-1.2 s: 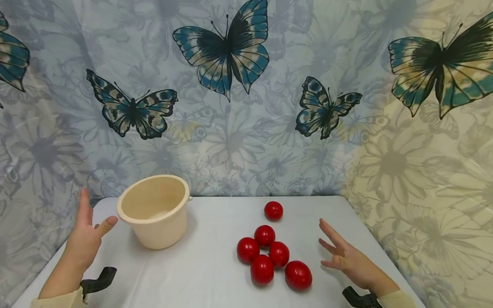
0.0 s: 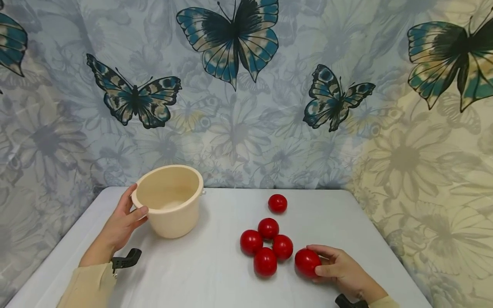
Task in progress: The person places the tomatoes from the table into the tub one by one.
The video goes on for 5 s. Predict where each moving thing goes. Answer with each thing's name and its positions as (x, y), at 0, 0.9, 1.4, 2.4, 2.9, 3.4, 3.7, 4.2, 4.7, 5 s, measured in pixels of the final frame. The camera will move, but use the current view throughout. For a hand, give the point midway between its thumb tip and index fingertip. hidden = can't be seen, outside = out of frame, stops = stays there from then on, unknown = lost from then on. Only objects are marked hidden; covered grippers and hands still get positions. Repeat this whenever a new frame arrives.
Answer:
cream plastic tub: (169, 202) (190, 206) (198, 208) (201, 209) stops
red tomato: (308, 264) (307, 214) (260, 189) (215, 191) (206, 209) stops
left hand: (148, 195) (169, 197) (177, 200) (183, 200) stops
right hand: (316, 258) (317, 208) (269, 181) (222, 185) (224, 184) (239, 182) (283, 197) (308, 222) (299, 238) (298, 243)

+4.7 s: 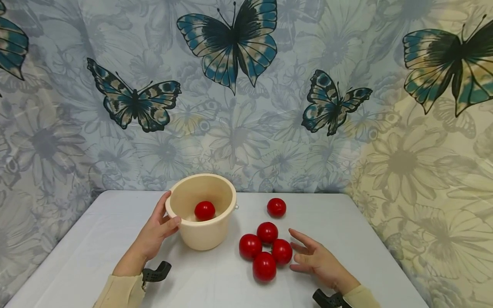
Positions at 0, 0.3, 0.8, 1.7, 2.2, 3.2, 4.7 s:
red tomato: (282, 252) (282, 252) (281, 251) (289, 242) (291, 238) (264, 201) (224, 189)
right hand: (298, 241) (296, 246) (291, 249) (302, 239) (305, 235) (277, 197) (233, 184)

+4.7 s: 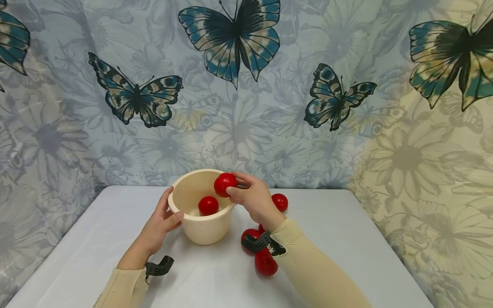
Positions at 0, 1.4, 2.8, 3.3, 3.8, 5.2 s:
red tomato: (262, 228) (262, 228) (262, 228) (262, 228) (268, 229) (264, 197)
right hand: (235, 180) (267, 185) (291, 228) (277, 223) (274, 224) (274, 192)

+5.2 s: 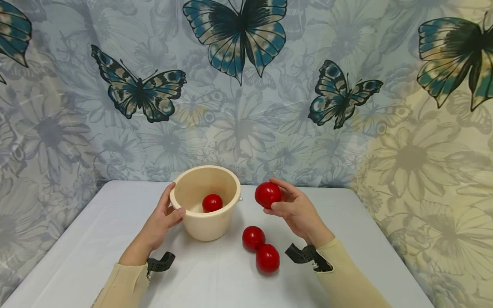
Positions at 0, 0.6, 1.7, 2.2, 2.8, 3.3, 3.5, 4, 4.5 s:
red tomato: (268, 195) (243, 180) (215, 181) (199, 212) stops
right hand: (277, 190) (250, 176) (229, 168) (231, 172) (261, 196) (289, 228) (291, 239) (285, 253) (278, 255)

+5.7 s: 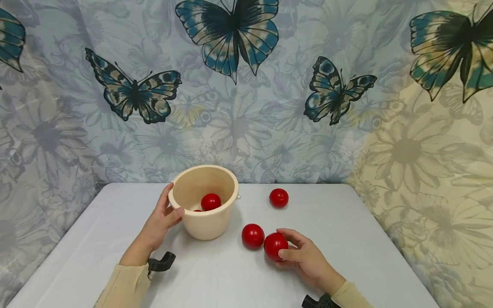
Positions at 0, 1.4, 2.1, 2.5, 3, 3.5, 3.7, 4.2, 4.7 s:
red tomato: (276, 246) (254, 191) (227, 176) (225, 176) (193, 200) stops
right hand: (283, 241) (262, 183) (233, 170) (231, 168) (230, 172) (235, 175) (247, 187) (276, 226) (278, 238)

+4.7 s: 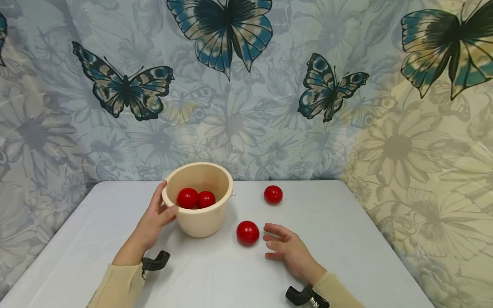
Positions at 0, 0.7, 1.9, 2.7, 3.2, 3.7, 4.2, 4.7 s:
red tomato: (247, 233) (247, 233) (255, 226) (244, 179) (230, 170) (203, 205) stops
right hand: (273, 235) (257, 230) (260, 218) (248, 170) (232, 165) (233, 165) (259, 177) (295, 206)

